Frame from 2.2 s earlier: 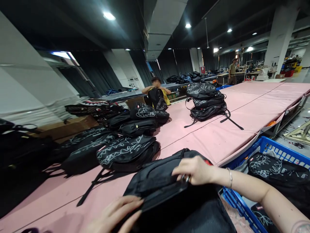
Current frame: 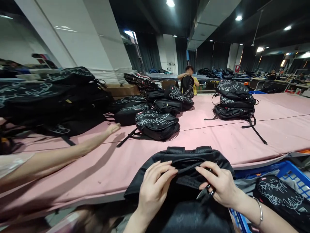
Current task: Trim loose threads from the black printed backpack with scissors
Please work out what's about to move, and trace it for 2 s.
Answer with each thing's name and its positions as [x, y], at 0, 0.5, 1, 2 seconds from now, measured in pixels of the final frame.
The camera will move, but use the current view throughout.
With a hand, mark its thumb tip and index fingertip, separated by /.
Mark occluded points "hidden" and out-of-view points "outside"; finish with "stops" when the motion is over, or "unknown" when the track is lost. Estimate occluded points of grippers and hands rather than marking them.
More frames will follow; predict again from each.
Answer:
black printed backpack: [184, 194] [188, 201] [189, 199] [187, 185]
red-handled thread snips: [205, 191] [204, 210] [204, 199] hidden
left hand: [171, 175]/[177, 173] [176, 188]/[179, 193] [175, 183]/[182, 181] [158, 186]/[171, 178]
right hand: [204, 182]/[196, 171] [202, 189]/[203, 195] [203, 184]/[201, 188] [223, 175]/[214, 172]

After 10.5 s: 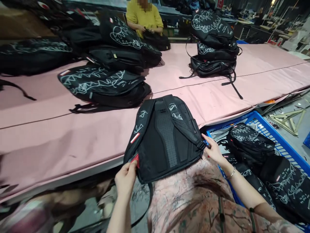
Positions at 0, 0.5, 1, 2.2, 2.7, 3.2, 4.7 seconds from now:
black printed backpack: [166, 137] [165, 138] [168, 138] [162, 141] [162, 141] [162, 140] [159, 158]
red-handled thread snips: [206, 144] [201, 144] hidden [206, 161] [185, 173] [182, 172] [206, 123]
left hand: [136, 160]/[136, 167] [190, 175]/[191, 169] [206, 157]/[200, 162] [172, 168]/[171, 171] [160, 168]/[163, 171] [168, 169]/[168, 174] [97, 165]/[114, 164]
right hand: [203, 146]/[202, 135] [198, 132]/[198, 135] unknown

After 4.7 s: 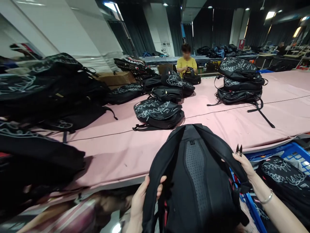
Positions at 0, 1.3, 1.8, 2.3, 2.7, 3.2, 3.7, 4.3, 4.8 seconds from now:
black printed backpack: [196, 181] [195, 180] [196, 168] [198, 172] [194, 180] [192, 172] [197, 167] [200, 184] [207, 189]
red-handled thread snips: [239, 152] outside [298, 216] [281, 204] [241, 168] [212, 160] [201, 136] [219, 171] [222, 195]
left hand: [153, 177]/[163, 178] [163, 187]/[159, 180] unknown
right hand: [232, 154]/[227, 154] [264, 229]/[265, 230] outside/[307, 197] [285, 176]/[286, 184] [243, 165]/[239, 165] [215, 161]/[209, 153] [198, 136]/[197, 140] [214, 185]/[213, 174] [217, 177]/[223, 183]

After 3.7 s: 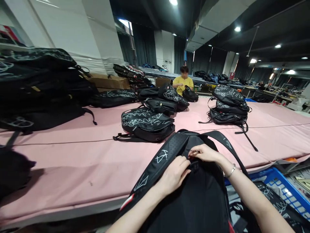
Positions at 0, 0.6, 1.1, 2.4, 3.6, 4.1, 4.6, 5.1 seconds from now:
black printed backpack: [186, 188] [190, 206] [196, 213] [190, 203] [187, 215] [185, 214] stops
red-handled thread snips: [194, 154] [210, 191] [211, 221] [202, 189] [205, 215] [202, 174] [195, 178] [200, 171]
left hand: [191, 171]/[193, 169] [182, 221]/[188, 217] [191, 221]/[194, 221] [192, 231]/[198, 225] [186, 192]/[189, 199] [182, 190]/[183, 197] [182, 190]/[182, 198] [181, 209]/[182, 223]
right hand: [192, 153]/[189, 157] [204, 207]/[203, 195] [207, 199]/[212, 207] [204, 190]/[202, 188] [203, 195]/[205, 201] [203, 175]/[205, 174] [192, 187]/[195, 184] [201, 173]/[202, 171]

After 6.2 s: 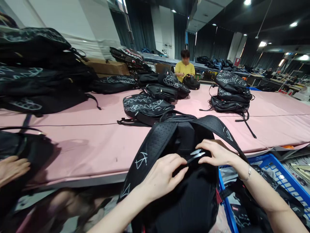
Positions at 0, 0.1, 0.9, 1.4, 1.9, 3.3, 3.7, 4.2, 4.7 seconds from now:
black printed backpack: [180, 180] [181, 180] [182, 178] [183, 177] [181, 177] [182, 178] [177, 178] [177, 176] [177, 161]
red-handled thread snips: [199, 153] [196, 147] [197, 150] [198, 149] [194, 152] [194, 148] [189, 150] [191, 149] [203, 183]
left hand: [184, 167]/[187, 166] [186, 170]/[189, 169] [183, 171]/[187, 172] [184, 171]/[188, 172] [182, 173]/[186, 173] [179, 159]/[180, 162] [178, 159]/[178, 162] [180, 152]/[180, 155] [176, 156]/[181, 155]
right hand: [198, 161]/[197, 152] [199, 150]/[196, 145] [194, 149]/[194, 152] [195, 150]/[194, 152] [194, 154]/[191, 150] [196, 149]/[196, 147] [189, 151]/[189, 152] [192, 148]/[192, 150] [198, 193]/[194, 182]

